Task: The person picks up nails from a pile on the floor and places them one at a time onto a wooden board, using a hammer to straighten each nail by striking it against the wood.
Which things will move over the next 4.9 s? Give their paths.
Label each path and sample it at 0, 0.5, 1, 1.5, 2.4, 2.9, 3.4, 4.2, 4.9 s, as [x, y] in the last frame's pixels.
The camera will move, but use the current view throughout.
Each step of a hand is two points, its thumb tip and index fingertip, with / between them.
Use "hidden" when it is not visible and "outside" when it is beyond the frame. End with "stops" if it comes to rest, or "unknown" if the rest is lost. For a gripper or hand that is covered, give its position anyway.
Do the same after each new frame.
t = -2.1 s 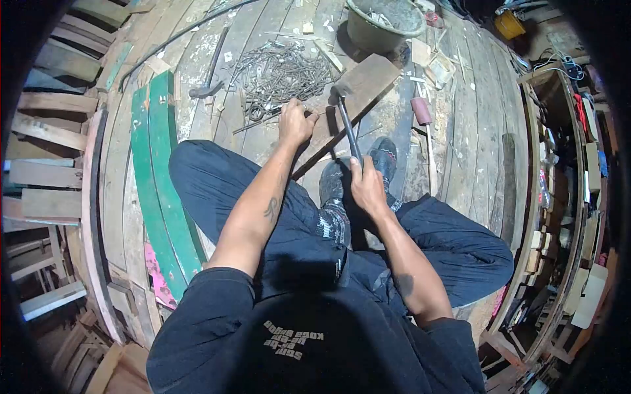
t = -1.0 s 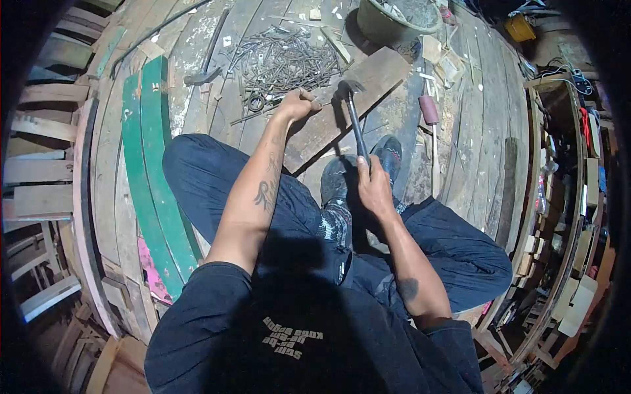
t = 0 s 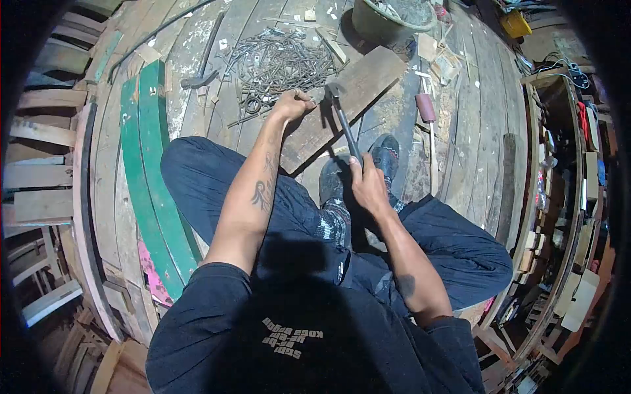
claw hammer: [346, 127] [351, 116] [345, 128] [349, 126] [356, 121] [347, 123] [348, 117] [371, 117] [394, 117]
metal nail: [321, 101] [323, 102] [319, 103] [320, 103] [324, 99] [319, 100] [318, 98] [333, 108] [336, 101]
left hand: [315, 106]/[307, 103] [316, 109]/[306, 103] [318, 110]/[306, 104] [316, 107]/[313, 102] [315, 105]/[311, 99] [315, 105]/[312, 100] [315, 104]/[313, 98] [322, 103]/[324, 94] [338, 89]/[341, 79]

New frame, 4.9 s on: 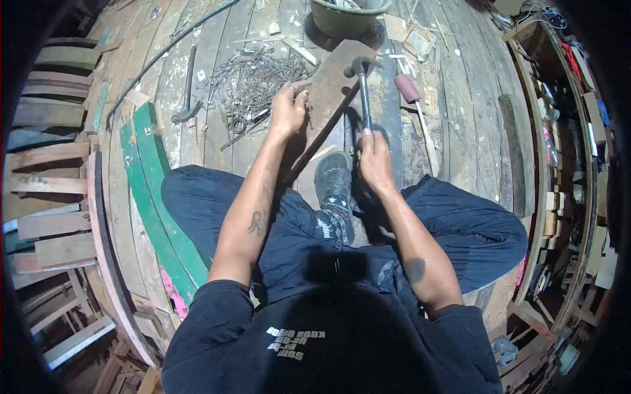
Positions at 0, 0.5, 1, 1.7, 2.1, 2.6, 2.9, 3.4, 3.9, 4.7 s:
claw hammer: [366, 104] [358, 109] [343, 113] [335, 119] [329, 119] [320, 119] [324, 112] [329, 108] [330, 106] [341, 119]
left hand: [305, 92]/[307, 82] [298, 114]/[296, 109] [295, 111]/[290, 108] [295, 108]/[291, 104] [294, 109]/[289, 107] [289, 113]/[289, 111] [295, 110]/[293, 105] stops
right hand: [367, 130]/[366, 141] [361, 135]/[362, 144] [351, 141]/[353, 148] [344, 146]/[349, 152] [340, 148]/[347, 150] [332, 150]/[340, 150] [334, 145]/[343, 144] [337, 139]/[346, 140] [337, 142]/[346, 144] [345, 144]/[352, 150]

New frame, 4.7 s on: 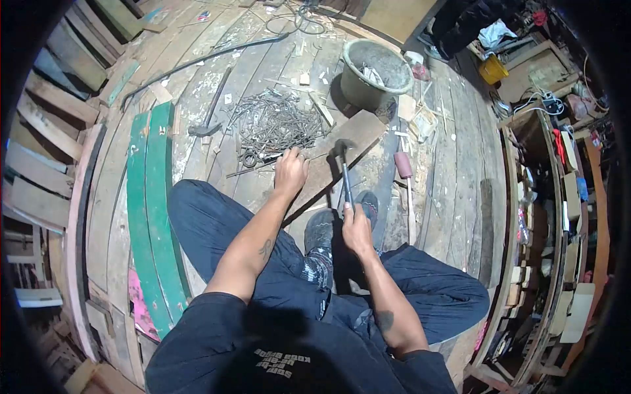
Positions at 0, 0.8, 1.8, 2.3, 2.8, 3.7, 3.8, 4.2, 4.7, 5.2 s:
claw hammer: [347, 181] [338, 186] [385, 229] [376, 226] [337, 222] [333, 218] stops
metal nail: hidden hidden hidden hidden hidden hidden hidden hidden [290, 128] [335, 82]
left hand: [307, 162]/[304, 158] [311, 165]/[305, 160] [379, 61]/[371, 53] [263, 116]/[255, 115] [281, 160]/[285, 147] [281, 152]/[283, 148] [282, 151]/[287, 147] [281, 153]/[277, 153] [296, 129]/[298, 124] [337, 89]/[336, 83]
right hand: [346, 204]/[349, 210] [341, 206]/[345, 210] [384, 243]/[368, 248] [375, 240]/[362, 248] [334, 246]/[333, 254] unknown

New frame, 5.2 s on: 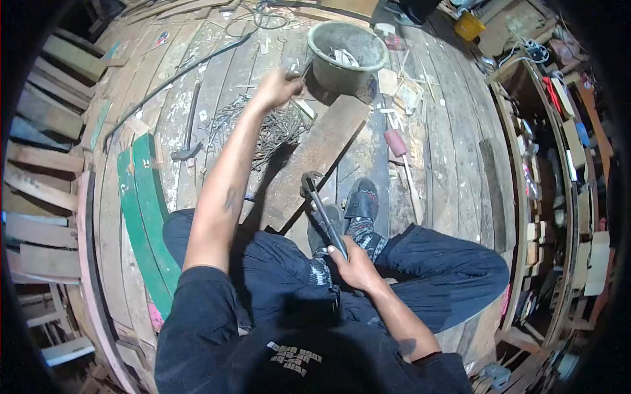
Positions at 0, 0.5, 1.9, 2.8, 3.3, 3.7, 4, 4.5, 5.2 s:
claw hammer: [325, 219] [326, 219] [321, 216] [324, 220] [337, 218] [350, 218] [344, 218] [350, 219] [351, 219]
metal nail: hidden hidden hidden [263, 146] [295, 169] [293, 164] [291, 166] [319, 37] hidden
left hand: [304, 83]/[303, 76] [234, 112]/[225, 111] [250, 153]/[249, 153] [270, 147]/[272, 144] [299, 174]/[295, 169] [289, 165]/[286, 160] [292, 173]/[290, 170] [326, 41]/[320, 36] [294, 179]/[277, 164]
right hand: [332, 248]/[336, 242] [334, 248]/[339, 242] [329, 247]/[336, 238] [333, 251]/[340, 243] [339, 245]/[342, 243] [347, 238]/[347, 246] stops

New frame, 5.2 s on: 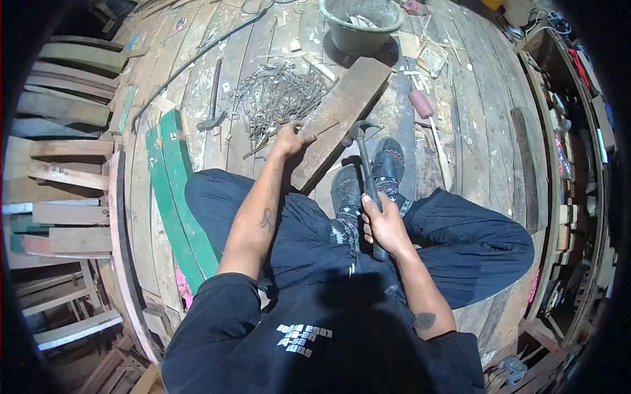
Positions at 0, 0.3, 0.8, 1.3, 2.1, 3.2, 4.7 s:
claw hammer: [368, 173] [364, 175] [364, 176] [368, 174] [350, 174] stops
left hand: [316, 139]/[300, 126] [315, 138]/[302, 126] [323, 129]/[316, 127] outside [257, 133]/[245, 131] [252, 103]/[250, 109] [310, 108]/[300, 107]
right hand: [364, 197]/[365, 205] [362, 196]/[363, 206] [362, 198]/[362, 205] [366, 196]/[366, 204] [352, 200]/[355, 204] stops

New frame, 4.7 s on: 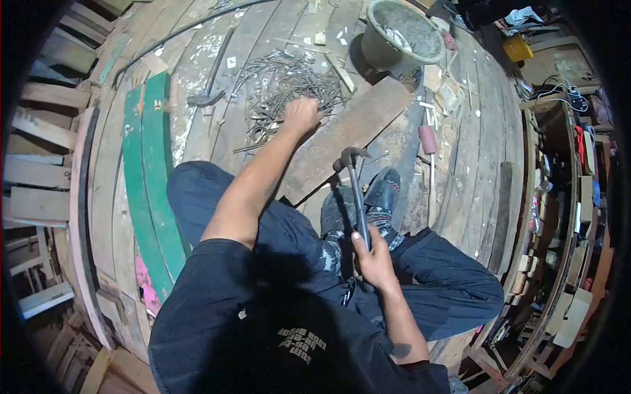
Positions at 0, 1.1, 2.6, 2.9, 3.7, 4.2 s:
metal nail: hidden [295, 105] outside hidden hidden hidden
left hand: [322, 115]/[311, 110] [300, 101]/[295, 104] outside [303, 73]/[296, 70] [309, 122]/[305, 115] [303, 119]/[300, 121]

